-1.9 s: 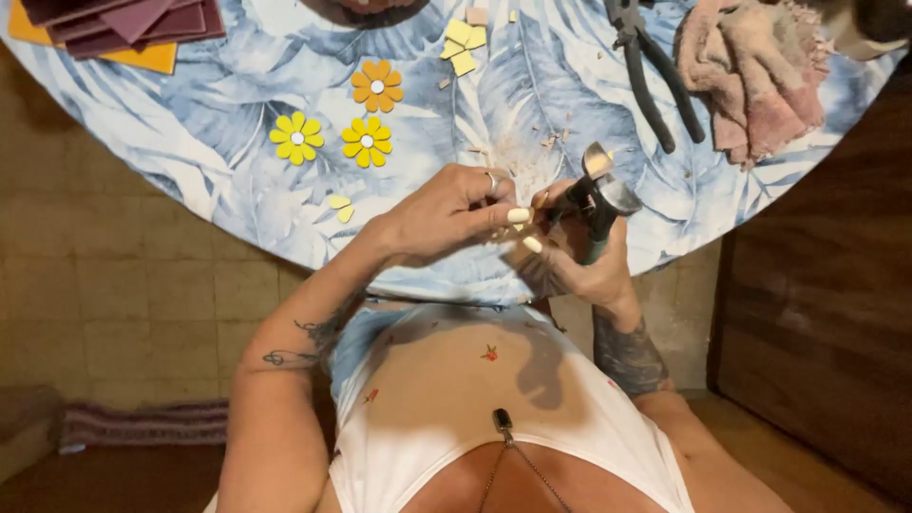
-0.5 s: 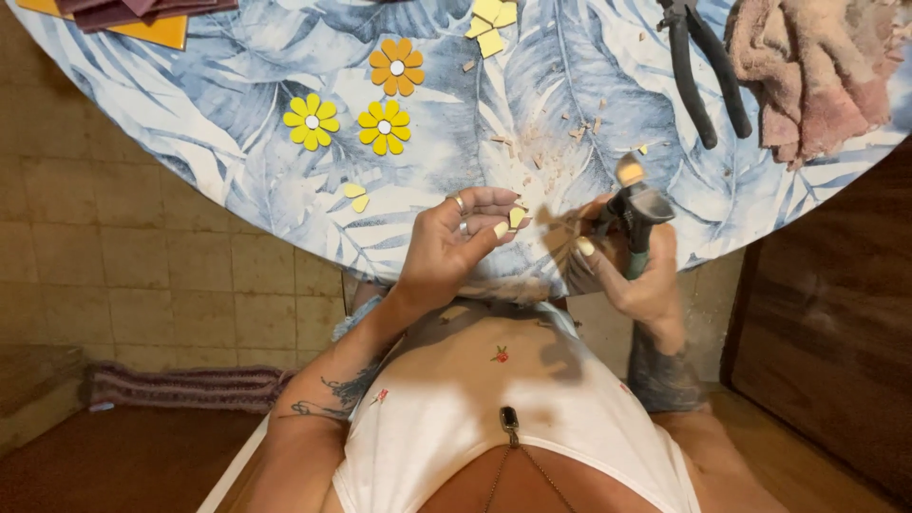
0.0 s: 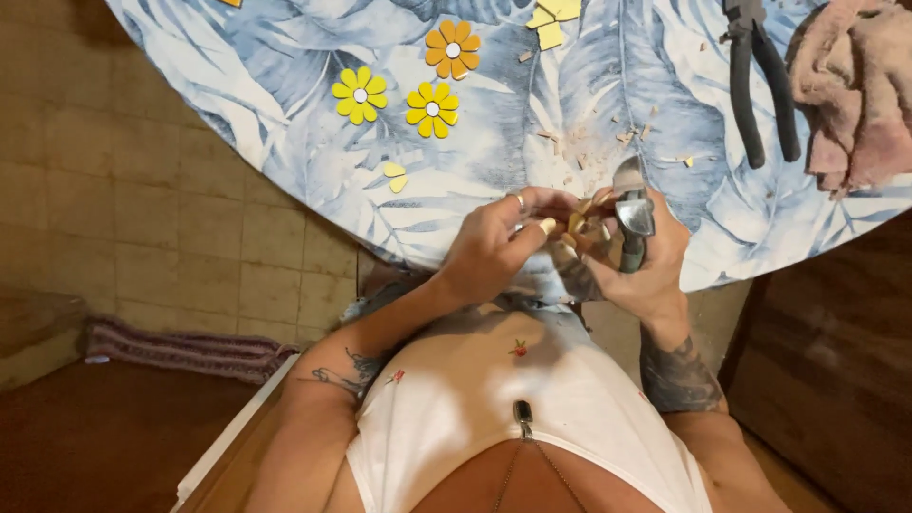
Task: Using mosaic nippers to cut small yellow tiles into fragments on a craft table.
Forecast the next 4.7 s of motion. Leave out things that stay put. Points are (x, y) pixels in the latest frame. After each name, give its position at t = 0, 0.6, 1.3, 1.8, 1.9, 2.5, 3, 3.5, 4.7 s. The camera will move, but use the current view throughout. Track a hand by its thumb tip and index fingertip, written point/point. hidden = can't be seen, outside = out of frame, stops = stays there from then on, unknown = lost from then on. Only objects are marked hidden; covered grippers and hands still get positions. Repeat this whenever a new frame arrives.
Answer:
green-handled mosaic nippers: (633, 225) (607, 232) (640, 226) (611, 223) (611, 223) (613, 224) (685, 128) (656, 135) (656, 135)
small pale yellow tile piece: (574, 224) (570, 234) (557, 214) (566, 210) (566, 210) (563, 209) (487, 255) (426, 235) (397, 163)
left hand: (543, 221)/(569, 200) (566, 226)/(568, 228) (551, 200)/(550, 216) (554, 192)/(555, 208) (555, 191)/(556, 208) (555, 194)/(559, 209) (482, 252)/(481, 250) (419, 232)/(422, 226) (330, 189)/(326, 180)
right hand: (574, 232)/(605, 199) (566, 242)/(597, 198) (643, 253)/(652, 213) (629, 251)/(633, 215) (632, 246)/(635, 213) (629, 246)/(630, 224) (652, 160)/(732, 122) (603, 163)/(665, 110) (414, 177)/(396, 145)

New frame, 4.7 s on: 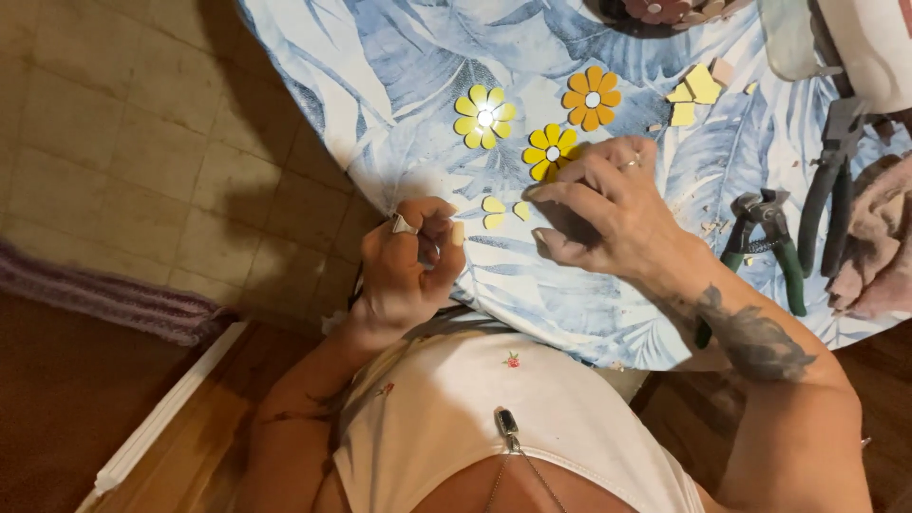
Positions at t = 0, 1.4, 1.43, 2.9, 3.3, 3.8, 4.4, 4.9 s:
green-handled mosaic nippers: (762, 249) (762, 249) (762, 249) (822, 275) (875, 328) (904, 322) (842, 282) (763, 210)
small pale yellow tile piece: (522, 211) (507, 197) (507, 197) (499, 194) stops
small pale yellow tile piece: (684, 114) (684, 114) (684, 114) (684, 114) (684, 114) (697, 149) (715, 196) (724, 180)
left hand: (453, 227)/(450, 215) (448, 220)/(449, 209) (448, 220)/(449, 209) (618, 362)/(631, 282) (645, 326)/(698, 265) (702, 130)/(714, 133) (752, 208)/(793, 190) (747, 199)/(761, 157)
right hand: (534, 230)/(532, 195) (511, 203)/(513, 184) (511, 204)/(513, 184) (806, 336)/(791, 344) (842, 394)/(833, 407) (855, 368)/(871, 356) (811, 335)/(809, 298) (800, 269)/(801, 234)

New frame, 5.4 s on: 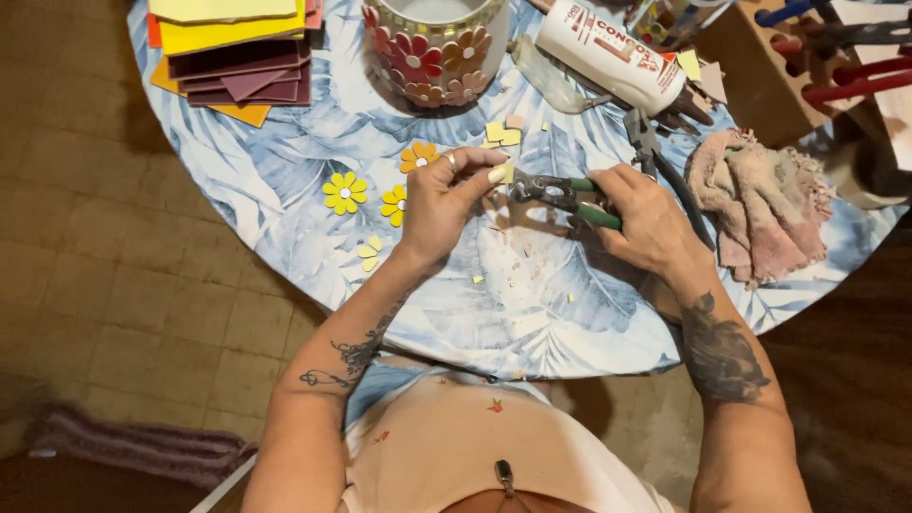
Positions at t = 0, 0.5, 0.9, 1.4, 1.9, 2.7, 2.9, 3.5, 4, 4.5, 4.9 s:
small pale yellow tile piece: (504, 172) (513, 198) (515, 202) (511, 188) (512, 185) (511, 191) stops
left hand: (498, 173)/(505, 155) (510, 193)/(513, 180) (512, 199)/(516, 189) (500, 184)/(502, 170) (503, 181)/(502, 173) (501, 190)/(503, 181) (501, 188)/(501, 177) (501, 189)/(504, 181) (498, 187)/(500, 176) (500, 186)/(505, 178) (499, 192)/(507, 184)
right hand: (595, 219)/(588, 182) (590, 225)/(591, 194) (595, 223)/(601, 205) (591, 216)/(597, 203) (585, 214)/(592, 187) (593, 213)/(604, 212) (588, 215)/(595, 197) (589, 216)/(594, 193) (589, 213)/(591, 195) (585, 214)/(591, 188) (590, 217)/(596, 197)

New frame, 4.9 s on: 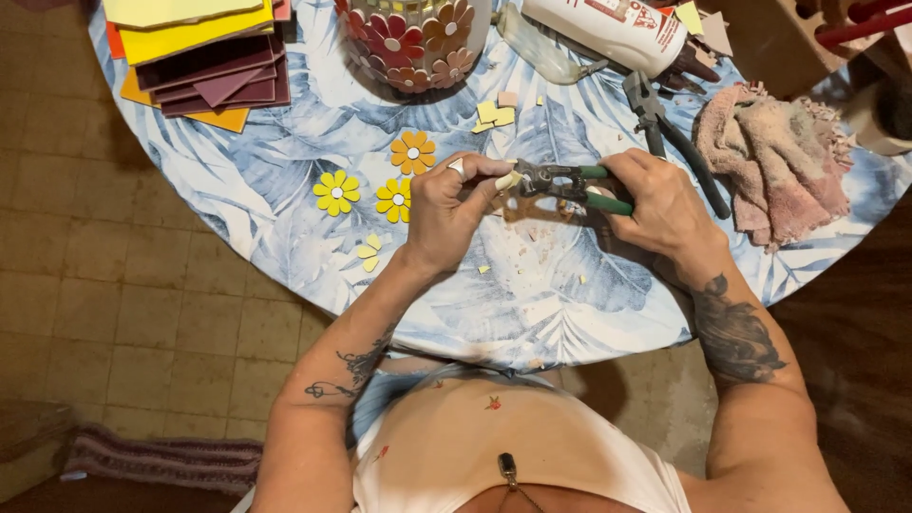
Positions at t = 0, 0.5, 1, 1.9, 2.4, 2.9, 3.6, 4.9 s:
small pale yellow tile piece: (512, 178) (509, 178) (510, 180) (506, 187) (510, 191) (507, 187) (508, 192) (506, 203)
left hand: (498, 177)/(506, 168) (498, 177)/(507, 162) (495, 178)/(507, 163) (488, 181)/(509, 168) (493, 183)/(515, 173) (491, 188)/(503, 182) (493, 189)/(504, 184) (482, 194)/(501, 196)

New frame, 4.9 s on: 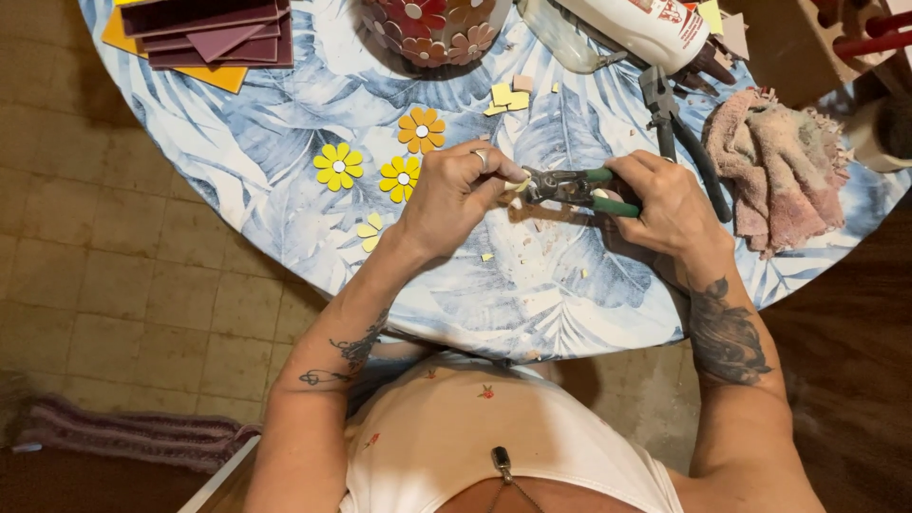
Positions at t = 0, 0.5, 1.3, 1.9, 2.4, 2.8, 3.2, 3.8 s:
left hand: (498, 174)/(518, 178) (499, 177)/(517, 179) (519, 163)/(515, 167) (514, 167)/(513, 188) (515, 169)/(515, 192) (516, 169)/(521, 193) (518, 180)/(520, 198) (520, 165)/(521, 189)
right hand: (606, 196)/(606, 170) (608, 191)/(608, 176) (599, 197)/(599, 176) (599, 194)/(599, 175) (608, 195)/(612, 188) (598, 201)/(600, 173) stops

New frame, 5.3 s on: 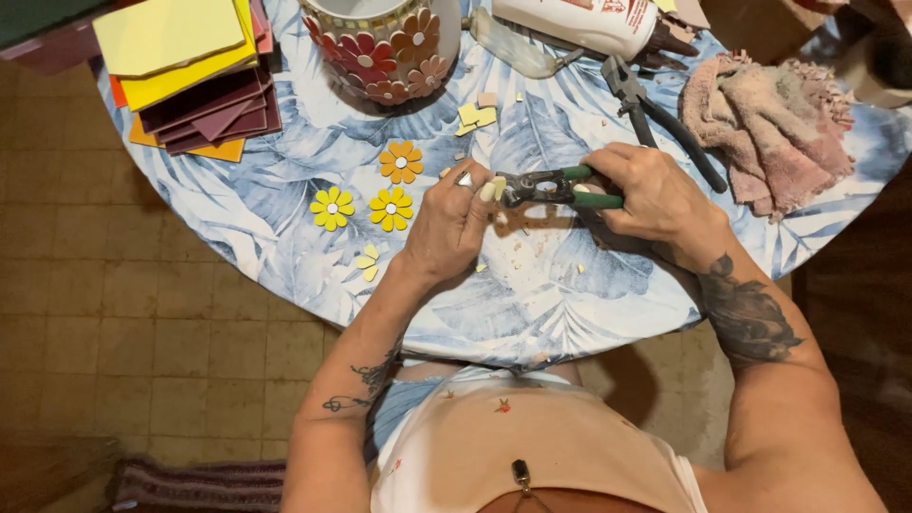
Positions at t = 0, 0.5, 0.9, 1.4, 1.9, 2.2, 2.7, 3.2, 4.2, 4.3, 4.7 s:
right hand: (582, 191)/(585, 172) (585, 188)/(596, 185) (581, 188)/(581, 166) (584, 191)/(585, 166) (589, 186)/(602, 184) (585, 190)/(584, 169) (584, 194)/(584, 162) (584, 194)/(585, 166) (587, 193)/(586, 162) (588, 194)/(586, 166) (584, 192)/(587, 176)

